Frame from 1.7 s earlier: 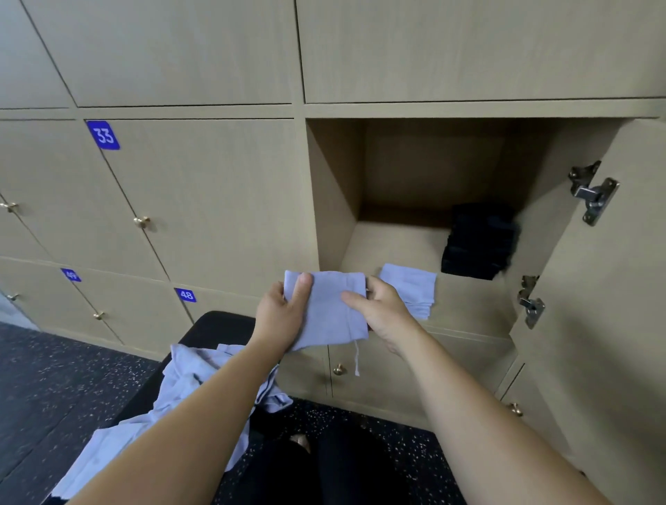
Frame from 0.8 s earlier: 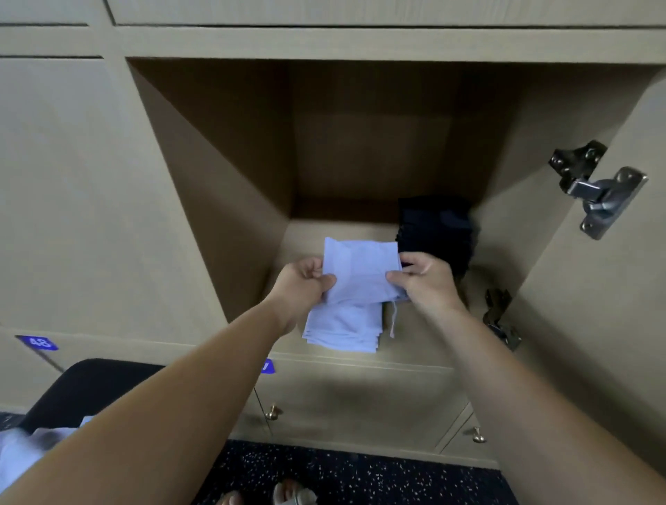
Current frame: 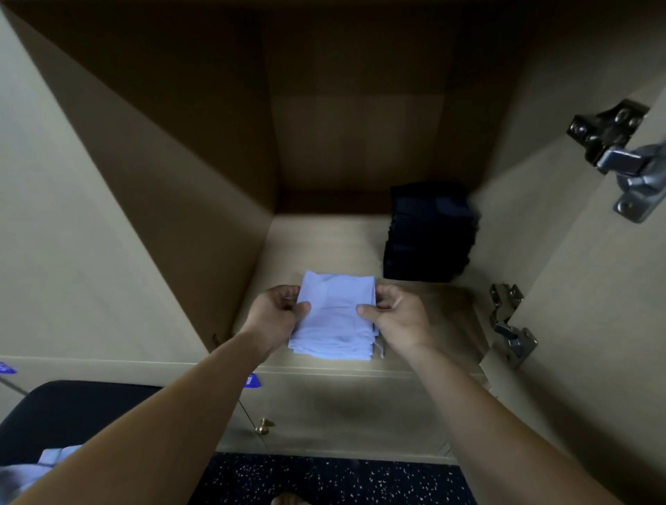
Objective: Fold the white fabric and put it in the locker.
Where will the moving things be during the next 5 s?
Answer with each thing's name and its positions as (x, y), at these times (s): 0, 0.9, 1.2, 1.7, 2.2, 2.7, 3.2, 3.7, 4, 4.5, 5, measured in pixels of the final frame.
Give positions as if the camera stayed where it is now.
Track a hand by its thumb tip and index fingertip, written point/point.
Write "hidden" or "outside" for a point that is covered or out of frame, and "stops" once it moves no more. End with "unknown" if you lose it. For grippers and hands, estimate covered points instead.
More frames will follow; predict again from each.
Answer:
left hand: (306, 305)/(311, 297) (337, 322)/(329, 281) (331, 321)/(323, 279) (277, 365)/(272, 310) outside outside outside outside outside outside outside
right hand: (356, 308)/(363, 295) (333, 315)/(349, 283) (340, 323)/(349, 288) (336, 334)/(339, 306) (157, 487)/(174, 424) outside outside outside outside outside outside

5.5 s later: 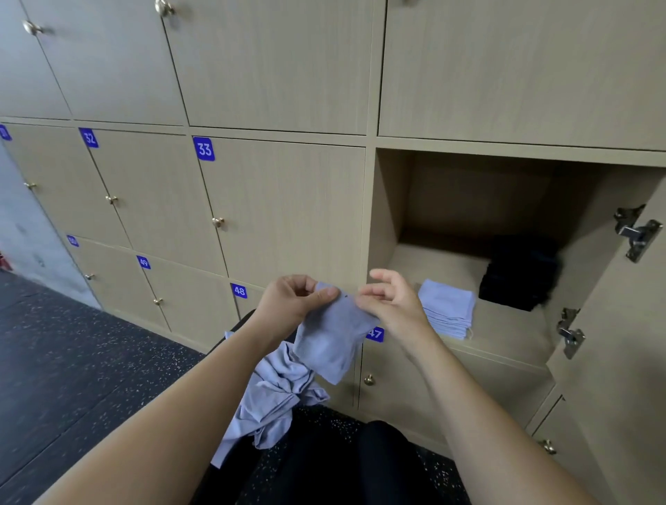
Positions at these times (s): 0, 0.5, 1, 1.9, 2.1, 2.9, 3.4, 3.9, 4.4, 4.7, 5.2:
white fabric piece: (333, 332) (363, 321) (356, 322) (366, 311) (370, 311) (433, 323) (450, 291) (446, 297) stops
left hand: (337, 288)/(325, 300) (356, 322)/(345, 325) (351, 304)/(350, 314) (335, 281)/(333, 292) (338, 286)/(340, 285) (413, 309)/(392, 298) (428, 278)/(429, 281) (431, 286)/(427, 286) (441, 291)/(443, 279) (440, 298)/(436, 283) (434, 300)/(435, 280)
right hand: (353, 301)/(367, 277) (381, 287)/(374, 295) (381, 299)/(384, 303) (383, 327)/(380, 316) (386, 323)/(383, 316) (460, 309)/(467, 332) (470, 293)/(471, 293) (466, 295)/(468, 295) (460, 302)/(461, 289) stops

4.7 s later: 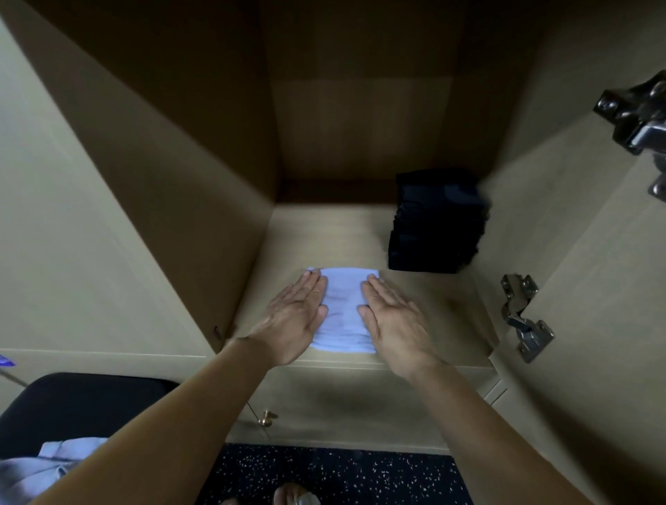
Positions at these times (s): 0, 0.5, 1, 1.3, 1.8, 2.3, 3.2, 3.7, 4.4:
left hand: (327, 303)/(323, 269) (317, 311)/(315, 272) (117, 447)/(118, 358) outside outside outside outside outside outside
right hand: (361, 301)/(363, 273) (363, 302)/(364, 271) (252, 411)/(273, 370) outside outside outside outside outside outside

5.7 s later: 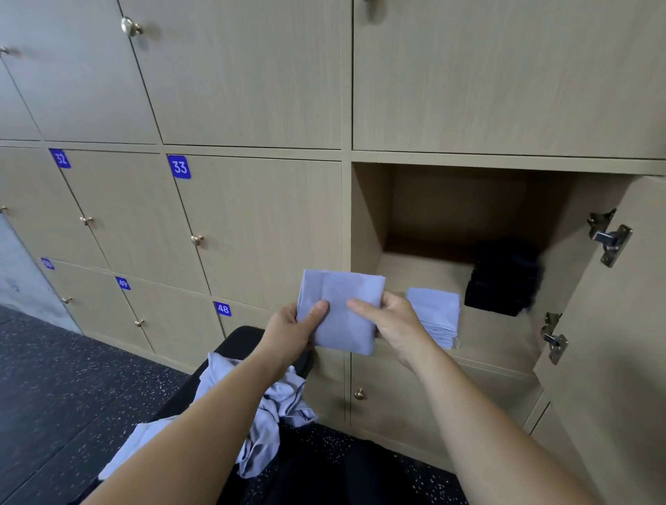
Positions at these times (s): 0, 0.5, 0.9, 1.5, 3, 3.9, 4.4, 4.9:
white fabric piece: (339, 309) (361, 314) (409, 322) (441, 289) (431, 304) stops
left hand: (328, 301)/(328, 318) (337, 297)/(340, 322) (380, 312)/(377, 329) (419, 282)/(410, 295) (427, 303)/(418, 289) (397, 308)/(385, 286) (257, 373)/(252, 340) (154, 433)/(150, 404)
right hand: (349, 303)/(350, 298) (391, 299)/(397, 324) (433, 326)/(435, 318) (459, 290)/(462, 286) (439, 310)/(447, 296) (432, 303)/(436, 293) (330, 356)/(338, 346) (244, 404)/(253, 397)

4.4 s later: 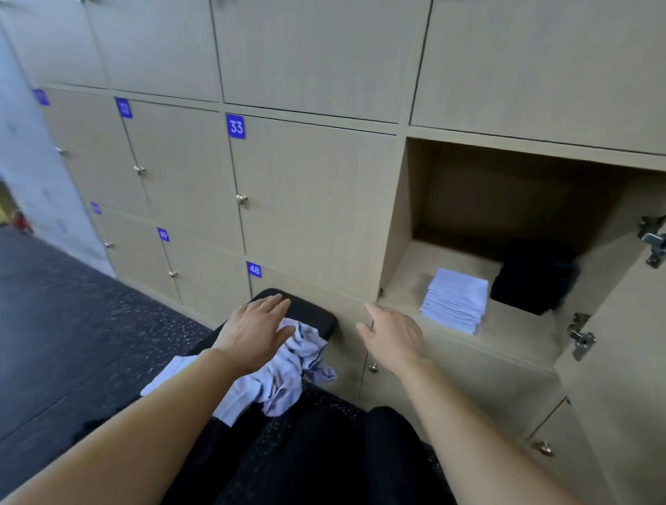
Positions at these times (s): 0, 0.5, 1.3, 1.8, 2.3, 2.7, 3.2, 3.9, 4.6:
white fabric piece: hidden (210, 390) (210, 390) (214, 374) (251, 312) (274, 289) (300, 305) (313, 311) (333, 289)
left hand: (294, 321)/(290, 292) (196, 360)/(192, 337) (177, 388)/(167, 400) (179, 366)/(176, 392) (217, 294)/(219, 310) (242, 257)/(232, 276) (299, 275)/(292, 282) (307, 249)/(300, 289) (299, 244)/(297, 269)
right hand: (361, 316)/(368, 310) (276, 348)/(283, 345) (217, 361)/(220, 361) (220, 338)/(227, 350) (278, 288)/(278, 297) (302, 255)/(307, 264) (309, 255)/(323, 267) (335, 303)/(341, 300) (357, 273)/(359, 283)

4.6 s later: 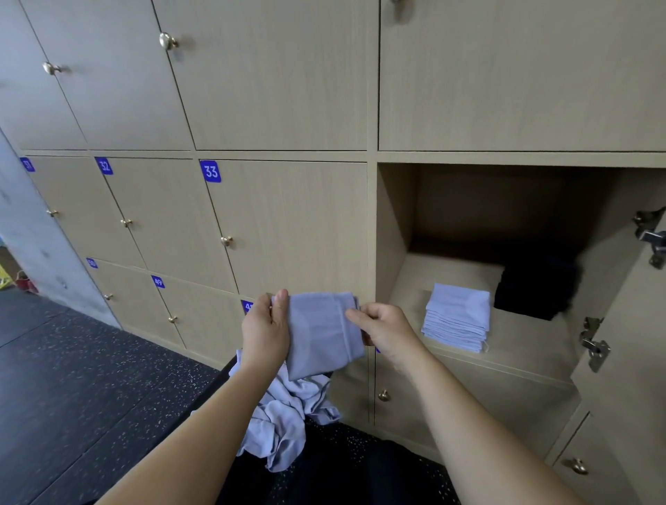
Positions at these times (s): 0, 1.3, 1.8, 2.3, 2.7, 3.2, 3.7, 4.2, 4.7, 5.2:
white fabric piece: (322, 332) (469, 295) (464, 292) (463, 300) (459, 303) (459, 303) (459, 303) (459, 303) (459, 303) hidden
left hand: (281, 290)/(281, 317) (443, 295)/(435, 303) (442, 288)/(436, 298) (446, 292)/(438, 284) (463, 305)/(449, 286) (460, 304)/(447, 285) (409, 308)/(401, 278) (253, 378)/(249, 341) (183, 430)/(182, 400) (203, 430)/(204, 419)
right hand: (346, 311)/(350, 321) (493, 303)/(492, 305) (483, 295)/(482, 295) (485, 300)/(489, 292) (466, 308)/(477, 290) (467, 305)/(474, 290) (461, 296)/(467, 276) (338, 364)/(346, 338) (268, 401)/(279, 405) (236, 399)/(246, 399)

